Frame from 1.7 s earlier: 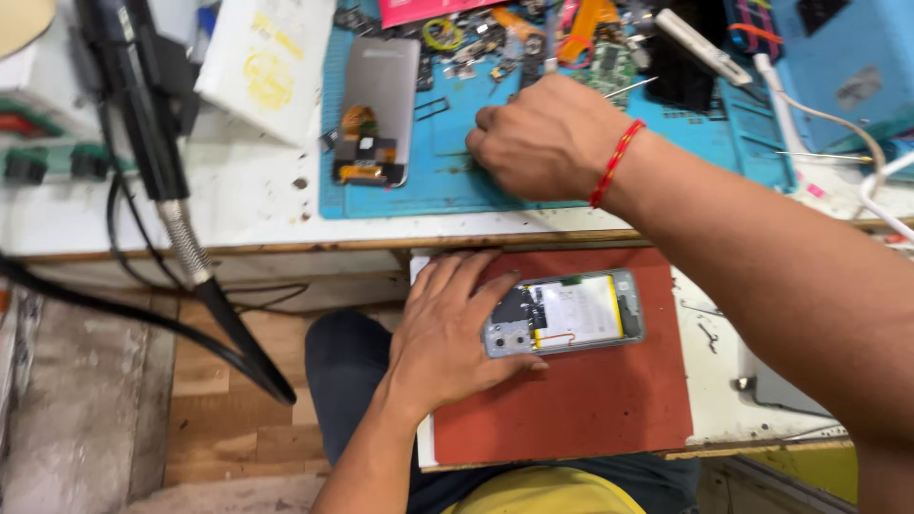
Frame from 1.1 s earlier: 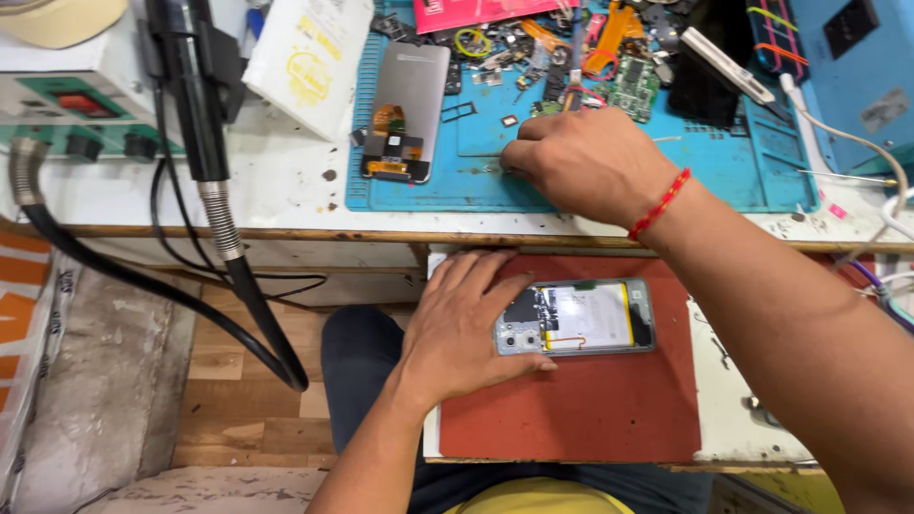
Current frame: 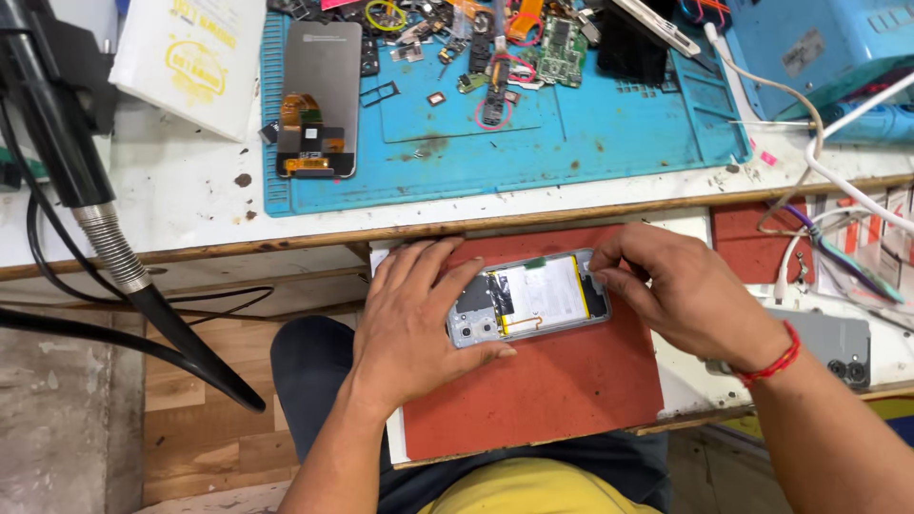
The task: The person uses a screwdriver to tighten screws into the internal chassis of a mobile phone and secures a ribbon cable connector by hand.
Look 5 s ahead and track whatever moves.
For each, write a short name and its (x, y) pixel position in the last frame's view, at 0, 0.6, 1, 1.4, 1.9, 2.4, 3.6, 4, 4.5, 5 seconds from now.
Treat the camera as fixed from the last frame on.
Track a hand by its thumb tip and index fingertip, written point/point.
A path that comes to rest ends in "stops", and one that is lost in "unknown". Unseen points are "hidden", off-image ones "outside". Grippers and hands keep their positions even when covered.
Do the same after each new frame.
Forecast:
black and yellow precision screwdriver: hidden hidden hidden hidden hidden (672, 319) (674, 289) (671, 290) (667, 284) (642, 264)
right hand: (603, 276)/(604, 264) (599, 281)/(594, 273) (599, 281)/(594, 274) (599, 285)/(594, 277) (600, 284)/(595, 274) (673, 316)/(716, 298) (650, 291)/(723, 291) (648, 293)/(717, 291) (646, 289)/(713, 286) (616, 283)/(666, 265)

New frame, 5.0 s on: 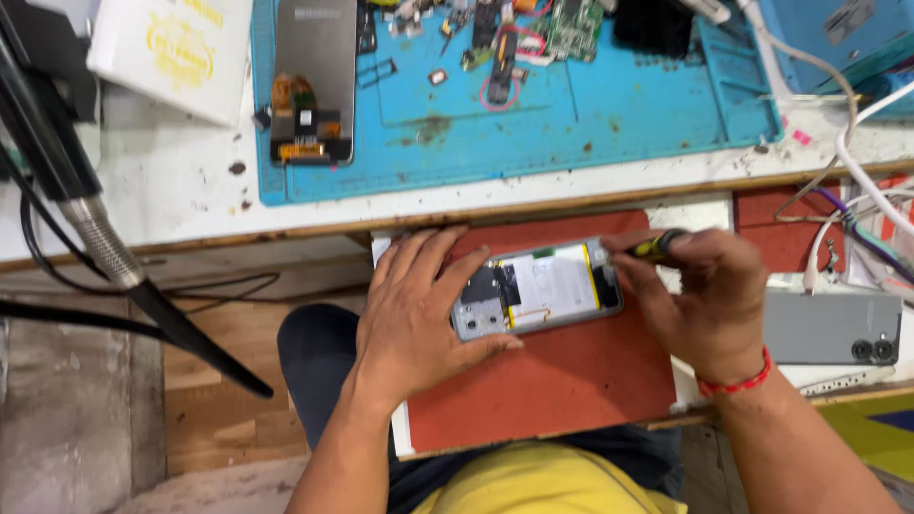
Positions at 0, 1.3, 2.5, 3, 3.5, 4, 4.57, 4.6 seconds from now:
black and yellow precision screwdriver: (651, 248) (750, 261) (680, 259) (679, 258) (671, 264) (631, 258) (664, 268) (660, 252)
right hand: (623, 268)/(677, 249) (745, 222)/(798, 217) (654, 266)/(668, 255) (654, 269)/(666, 256) (647, 286)/(657, 268) (627, 276)/(619, 250) (626, 271)/(659, 248) (625, 267)/(662, 245)

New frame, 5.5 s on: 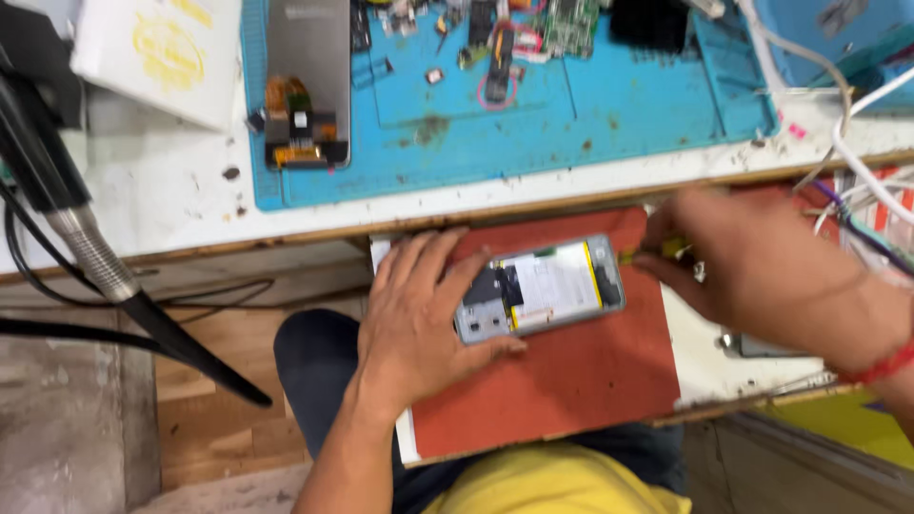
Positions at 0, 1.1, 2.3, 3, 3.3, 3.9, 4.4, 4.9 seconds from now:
black and yellow precision screwdriver: (663, 250) hidden hidden hidden hidden hidden (743, 331) (749, 305)
right hand: (636, 268)/(670, 237) (432, 138)/(419, 137) (427, 130)/(437, 128) (630, 299)/(636, 284) (625, 295)/(632, 283) (644, 298)/(622, 280) (763, 311)/(797, 303) (701, 305)/(804, 306)

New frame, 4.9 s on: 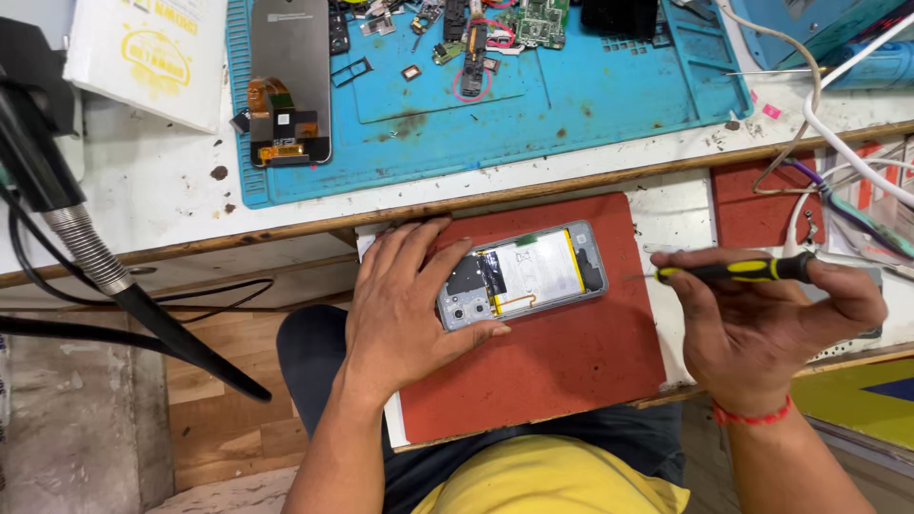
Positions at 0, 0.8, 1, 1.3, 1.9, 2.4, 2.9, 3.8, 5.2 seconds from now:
black and yellow precision screwdriver: (725, 270) (677, 262) (673, 260) (674, 260) (664, 251) (673, 237) (621, 257) (632, 246) (640, 223)
right hand: (680, 273)/(778, 267) (646, 262)/(723, 259) (642, 262)/(720, 258) (643, 260)/(722, 257) (632, 256)/(714, 220) (644, 247)/(727, 211) (640, 265)/(629, 251) (632, 267)/(620, 241) (623, 236)/(647, 199)

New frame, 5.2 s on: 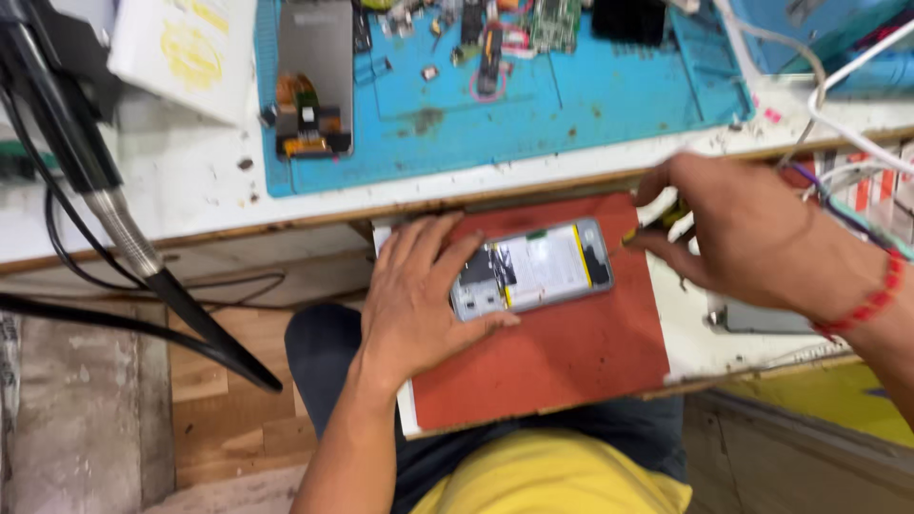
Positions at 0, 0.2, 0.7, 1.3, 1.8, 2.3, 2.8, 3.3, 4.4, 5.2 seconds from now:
right hand: (639, 241)/(663, 206) (642, 247)/(666, 205) (518, 144)/(520, 138) (412, 131)/(406, 131) (445, 113)/(447, 108) (501, 112)/(493, 104) (487, 123)/(490, 119) (502, 110)/(518, 108) (615, 289)/(615, 279) (629, 302)/(603, 284)

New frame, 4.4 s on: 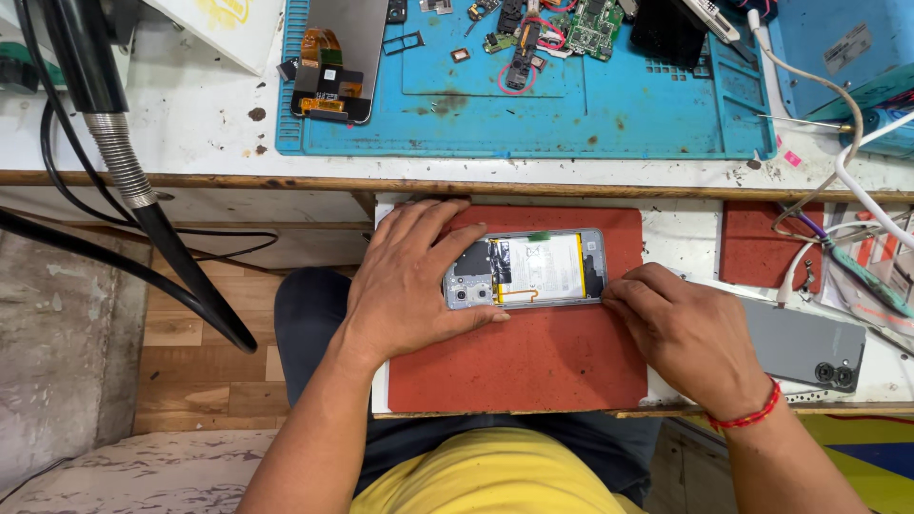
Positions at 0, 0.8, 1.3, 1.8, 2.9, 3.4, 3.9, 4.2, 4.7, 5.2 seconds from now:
left hand: (500, 322)/(480, 228) (498, 320)/(479, 226) (502, 320)/(482, 224) (501, 323)/(482, 226) (625, 446)/(616, 398) (573, 397)/(563, 375) stops
right hand: (613, 304)/(614, 293) (625, 318)/(602, 296) (685, 283)/(691, 273) (610, 291)/(613, 285) (629, 326)/(626, 317) (627, 306)/(630, 302) (623, 299)/(627, 292) (616, 302)/(614, 289) (620, 300)/(620, 292) (621, 307)/(612, 293)

